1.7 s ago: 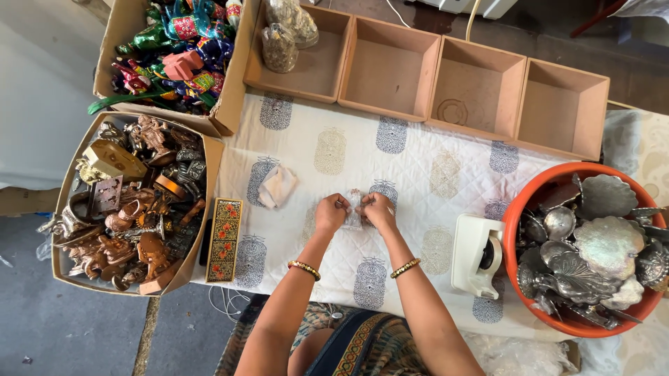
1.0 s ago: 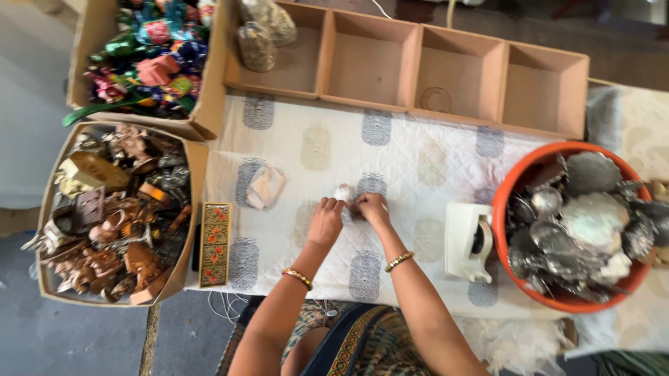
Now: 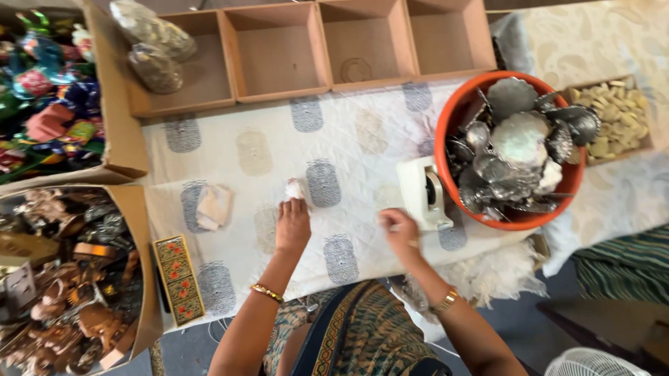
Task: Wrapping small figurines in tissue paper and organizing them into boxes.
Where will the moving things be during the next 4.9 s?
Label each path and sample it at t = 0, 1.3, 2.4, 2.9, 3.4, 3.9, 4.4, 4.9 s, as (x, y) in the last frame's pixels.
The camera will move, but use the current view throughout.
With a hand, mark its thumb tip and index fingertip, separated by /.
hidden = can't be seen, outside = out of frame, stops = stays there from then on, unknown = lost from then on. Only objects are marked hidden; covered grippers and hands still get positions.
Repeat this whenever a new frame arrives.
piece of clear tape: hidden (438, 231) (331, 210) (293, 197) (285, 192) hidden hidden hidden
left hand: (305, 216)/(300, 199) (300, 219)/(296, 199) (301, 228)/(298, 203) (303, 228)/(298, 202) (301, 229)/(301, 202) (300, 233)/(299, 203) stops
right hand: (384, 219)/(382, 214) (440, 238)/(440, 237) (333, 213)/(332, 212) (297, 200)/(295, 196) (294, 194)/(282, 186) (293, 195)/(279, 188) (292, 187)/(284, 181) (291, 190)/(294, 184)

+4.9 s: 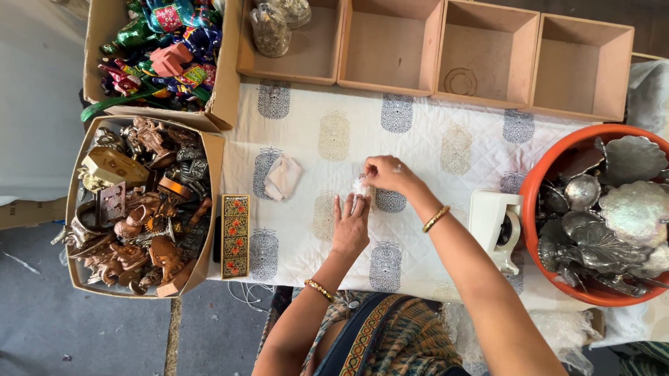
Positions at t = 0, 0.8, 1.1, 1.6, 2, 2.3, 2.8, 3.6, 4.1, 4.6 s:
left hand: (358, 226)/(366, 195) (352, 210)/(352, 190) (360, 214)/(361, 192) (362, 220)/(360, 192) (357, 208)/(354, 191) (356, 205)/(345, 193) (348, 196)/(361, 189) (363, 201)/(364, 195) (363, 200)/(361, 193) (363, 205)/(360, 191)
right hand: (364, 181)/(368, 175) (381, 182)/(380, 182) (371, 190)/(372, 186) (363, 188)/(370, 191) (373, 187)/(372, 184) (364, 198)/(360, 188) (370, 197)/(367, 187) (375, 193)/(371, 187) stops

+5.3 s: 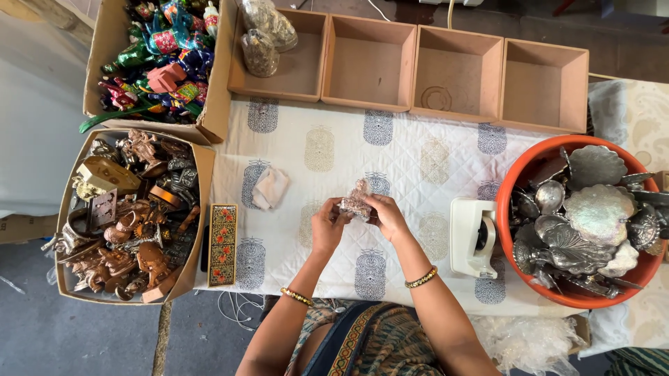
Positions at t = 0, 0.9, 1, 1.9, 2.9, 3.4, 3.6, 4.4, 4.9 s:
small figurine wrapped in clear plastic: (356, 202) (357, 202) (359, 199) (339, 160) (318, 25) (314, 24) (317, 27) (306, 22) (306, 22)
left hand: (349, 212)/(345, 200) (344, 204)/(343, 197) (346, 205)/(345, 194) (317, 182)/(306, 165) (322, 194)/(317, 178) (322, 194)/(318, 179) (322, 195)/(318, 180) (313, 184)/(311, 174) (358, 216)/(361, 213)
right hand: (366, 196)/(360, 199) (368, 197)/(361, 200) (368, 196)/(359, 194) (334, 166)/(340, 152) (319, 25)/(326, 13) (318, 28)/(319, 9) (318, 29)/(321, 8) (329, 171)/(323, 157) (361, 231)/(361, 229)

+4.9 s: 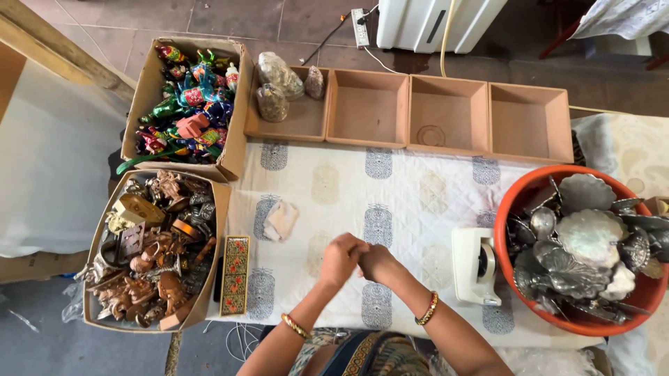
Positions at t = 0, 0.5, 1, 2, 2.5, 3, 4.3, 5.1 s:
left hand: (360, 248)/(364, 246) (370, 256)/(366, 260) (361, 244)/(366, 249) (308, 247)/(309, 261) (261, 252)/(259, 237) (125, 269)/(130, 278) (145, 240)/(150, 221) (163, 226)/(160, 211)
right hand: (363, 267)/(362, 265) (373, 263)/(370, 256) (372, 256)/(369, 246) (349, 248)/(347, 251) (368, 258)/(370, 255) stops

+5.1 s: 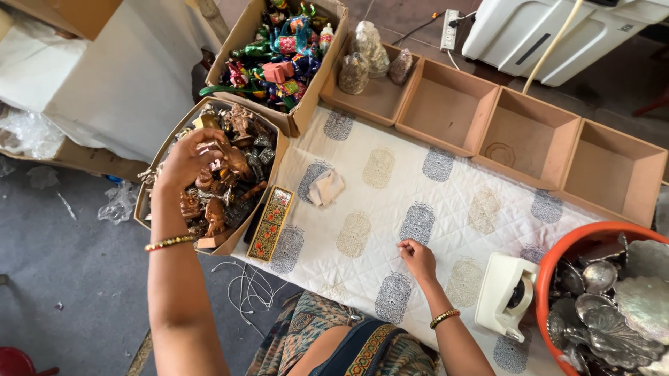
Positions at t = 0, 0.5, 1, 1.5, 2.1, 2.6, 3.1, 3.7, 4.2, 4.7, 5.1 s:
copper deity figurine: (232, 158) (362, 212) (401, 218) (406, 220) (407, 223) stops
small white cloth: (325, 188) (325, 188) (325, 188) (325, 188) (341, 188) (372, 227) (439, 242) (419, 230) (403, 210) stops
left hand: (225, 156)/(226, 142) (362, 193)/(361, 191) (396, 219)/(396, 209) (393, 228)/(399, 211) (335, 188)/(327, 182) (375, 233)/(368, 221) (393, 249)/(394, 234) (397, 262)/(406, 235) stops
right hand: (401, 249)/(399, 246) (372, 236)/(382, 211) (405, 227)/(406, 222) (411, 225)/(414, 225) (428, 260)/(423, 258) (396, 259)/(400, 245) (439, 241)/(445, 229) (422, 239)/(421, 230) (408, 204)/(402, 209) (409, 207)/(406, 211) (409, 211)/(406, 214)

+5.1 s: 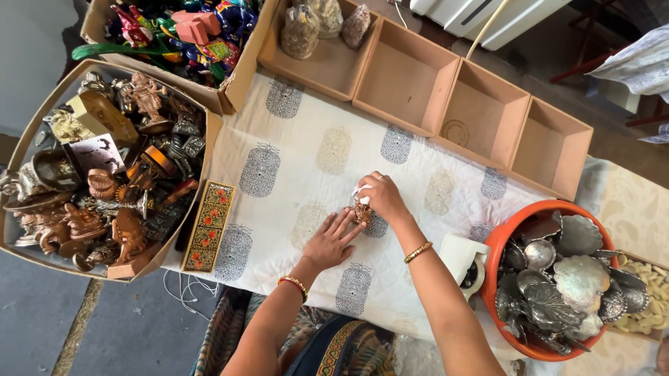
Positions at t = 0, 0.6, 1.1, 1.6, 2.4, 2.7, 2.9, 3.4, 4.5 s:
small white cloth: (363, 194) (366, 197) (379, 200) (378, 216) (359, 185) (371, 195) (362, 186) (372, 191) (384, 212)
left hand: (354, 248)/(364, 223) (354, 249)/(364, 224) (354, 250)/(364, 225) (353, 229)/(342, 205) (372, 223)/(354, 202) (374, 225)/(356, 197) (373, 226)/(357, 197) (374, 228)/(360, 206) (372, 228)/(364, 210)
right hand: (363, 194)/(360, 198) (372, 202)/(362, 196) (387, 207)/(379, 200) (379, 222)/(380, 212) (366, 189)/(360, 182) (377, 201)/(371, 192) (373, 187)/(365, 182) (371, 188)/(377, 185) (384, 208)/(387, 205)

